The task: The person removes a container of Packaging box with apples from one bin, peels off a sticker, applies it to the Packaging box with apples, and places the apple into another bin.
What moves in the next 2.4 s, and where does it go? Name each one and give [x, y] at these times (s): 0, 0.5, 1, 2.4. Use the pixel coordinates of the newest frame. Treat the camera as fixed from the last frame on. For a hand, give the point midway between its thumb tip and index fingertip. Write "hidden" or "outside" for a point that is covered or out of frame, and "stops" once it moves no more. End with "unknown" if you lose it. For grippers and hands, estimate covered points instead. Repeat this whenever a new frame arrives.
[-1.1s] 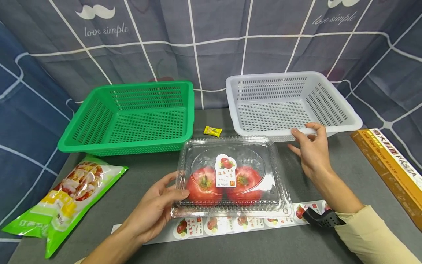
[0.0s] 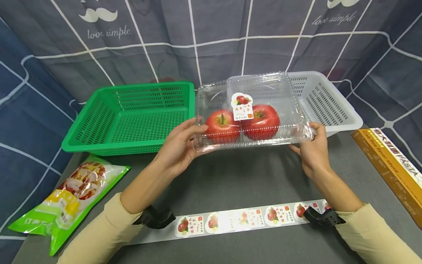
clear plastic box of apples: [251, 114] [276, 93] [292, 94] [286, 109]
left hand: [201, 121] [234, 93] [257, 91] [263, 101]

